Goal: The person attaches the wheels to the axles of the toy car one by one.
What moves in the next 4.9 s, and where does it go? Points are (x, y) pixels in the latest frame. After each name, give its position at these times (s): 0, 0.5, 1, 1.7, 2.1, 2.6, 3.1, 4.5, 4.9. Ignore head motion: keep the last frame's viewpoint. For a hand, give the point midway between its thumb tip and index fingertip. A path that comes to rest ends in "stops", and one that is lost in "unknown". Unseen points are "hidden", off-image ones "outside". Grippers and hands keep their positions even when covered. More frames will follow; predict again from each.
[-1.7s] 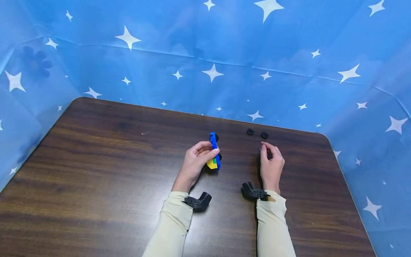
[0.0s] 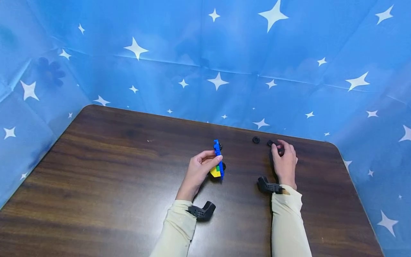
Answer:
black toy wheel: (270, 143) (271, 143) (271, 144) (270, 143) (271, 144) (271, 145) (272, 147) (256, 154) (251, 155)
right hand: (266, 141) (263, 141) (262, 142) (263, 143) (263, 143) (264, 143) (264, 145) (248, 153) (244, 153)

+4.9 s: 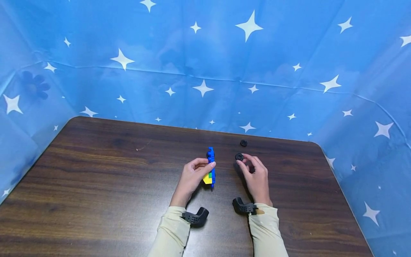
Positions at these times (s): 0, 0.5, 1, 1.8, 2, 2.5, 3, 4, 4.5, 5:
black toy wheel: (239, 157) (236, 157) (234, 157) (229, 159) (230, 158) (223, 161) stops
right hand: (232, 156) (230, 157) (228, 156) (224, 158) (225, 157) (218, 159) stops

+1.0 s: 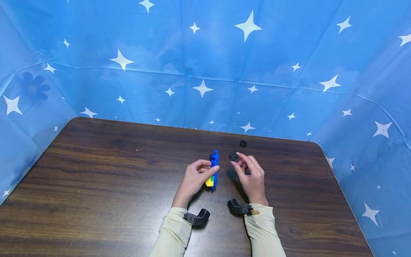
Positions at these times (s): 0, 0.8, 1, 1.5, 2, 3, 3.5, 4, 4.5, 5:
black toy wheel: (234, 157) (228, 159) (229, 158) (222, 161) (220, 162) (220, 163) (221, 163) (220, 163) stops
right hand: (228, 156) (223, 158) (224, 157) (217, 160) (215, 161) stops

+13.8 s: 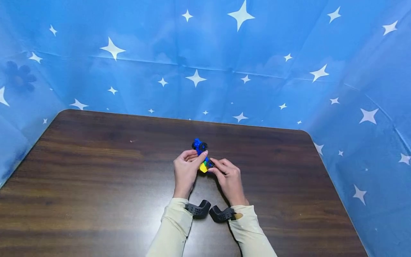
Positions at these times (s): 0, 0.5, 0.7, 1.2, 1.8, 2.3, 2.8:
blue and yellow toy car: (202, 156) (201, 154) (201, 155) (201, 157) (195, 150) (202, 152) (204, 154)
black toy wheel: (203, 146) (203, 144) (202, 145) (203, 147) (203, 147) (209, 160) (211, 161)
right hand: (205, 161) (204, 160) (203, 161) (202, 163) (219, 155) (226, 153) (226, 156)

